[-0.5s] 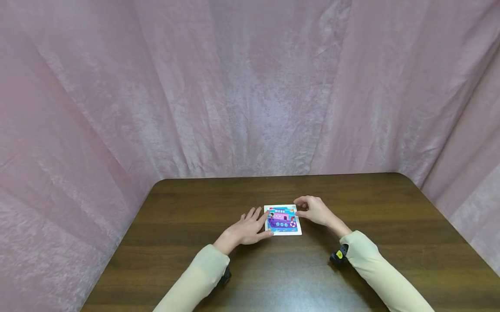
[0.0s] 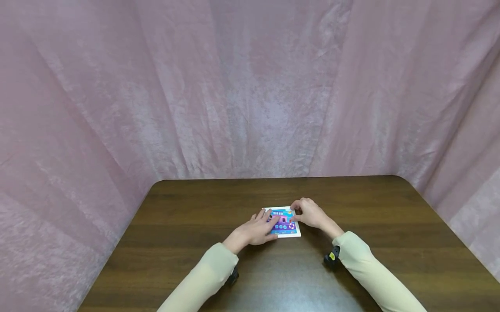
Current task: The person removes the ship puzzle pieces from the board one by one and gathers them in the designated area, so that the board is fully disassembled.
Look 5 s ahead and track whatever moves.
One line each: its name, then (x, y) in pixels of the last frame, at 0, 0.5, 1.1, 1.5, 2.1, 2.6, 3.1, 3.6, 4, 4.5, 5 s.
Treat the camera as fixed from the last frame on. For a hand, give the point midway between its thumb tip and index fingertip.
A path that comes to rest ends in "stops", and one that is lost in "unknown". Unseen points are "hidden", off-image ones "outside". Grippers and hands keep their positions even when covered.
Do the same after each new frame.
blue sky corner puzzle piece: (288, 211) (288, 211) (288, 211) (289, 211) (289, 211) (292, 210) (299, 209) (304, 209) stops
right hand: (288, 214) (288, 214) (288, 215) (288, 215) (288, 207) (292, 206) (297, 203) (302, 203) (304, 202) stops

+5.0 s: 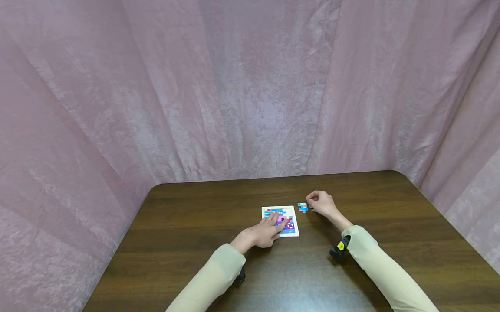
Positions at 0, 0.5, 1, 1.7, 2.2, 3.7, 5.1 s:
puzzle piece with ship cabin windows: (278, 211) (278, 211) (278, 211) (278, 211) (278, 211) (280, 210) (294, 206)
right hand: (305, 200) (303, 199) (297, 201) (288, 205) (283, 210) (281, 212) (296, 206)

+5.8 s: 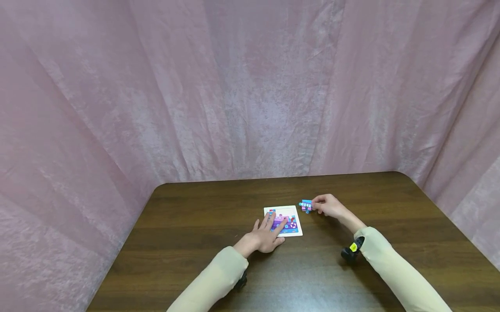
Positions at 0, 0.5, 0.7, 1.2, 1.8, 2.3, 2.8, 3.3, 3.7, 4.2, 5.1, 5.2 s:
puzzle piece with ship cabin windows: (307, 205) (313, 203) (315, 203) (319, 205) stops
right hand: (308, 205) (314, 202) (317, 202) (321, 204) (323, 204) (321, 203) (313, 204) (305, 207) (297, 211) (291, 214) stops

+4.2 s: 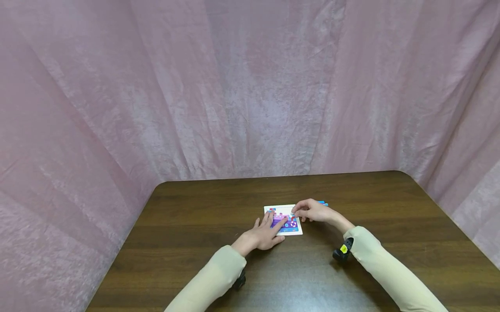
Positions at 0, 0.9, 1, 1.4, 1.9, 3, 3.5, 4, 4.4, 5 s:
right hand: (291, 213) (291, 214) (291, 214) (287, 210) (278, 210) (274, 211) (274, 210) (273, 208) (271, 206) (269, 209)

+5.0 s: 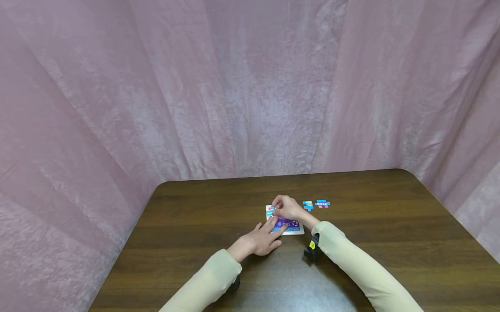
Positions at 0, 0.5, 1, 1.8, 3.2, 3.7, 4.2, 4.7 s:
blue corner puzzle piece with red mark: (270, 210) (273, 207) (288, 207) (311, 202) (332, 201) (337, 202) stops
right hand: (271, 209) (273, 201) (287, 199) (310, 196) (330, 195) (336, 196) (333, 199) (331, 190)

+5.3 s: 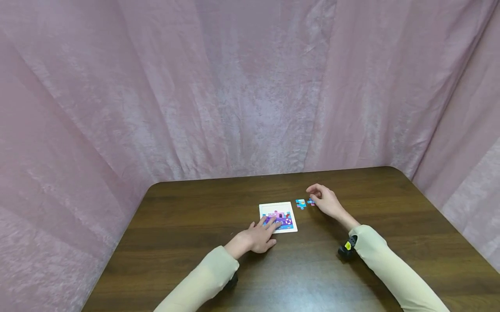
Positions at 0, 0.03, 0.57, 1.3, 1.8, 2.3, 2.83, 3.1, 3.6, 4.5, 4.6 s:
pink and blue edge puzzle piece: (286, 215) (286, 215) (286, 215) (286, 215) (286, 215) (286, 213) (287, 212) (288, 209) (294, 211) (304, 215) (304, 215)
right hand: (306, 193) (305, 194) (291, 204) (285, 216) (284, 213) (284, 207) (286, 206) (289, 202) (293, 204) (304, 207) (304, 208)

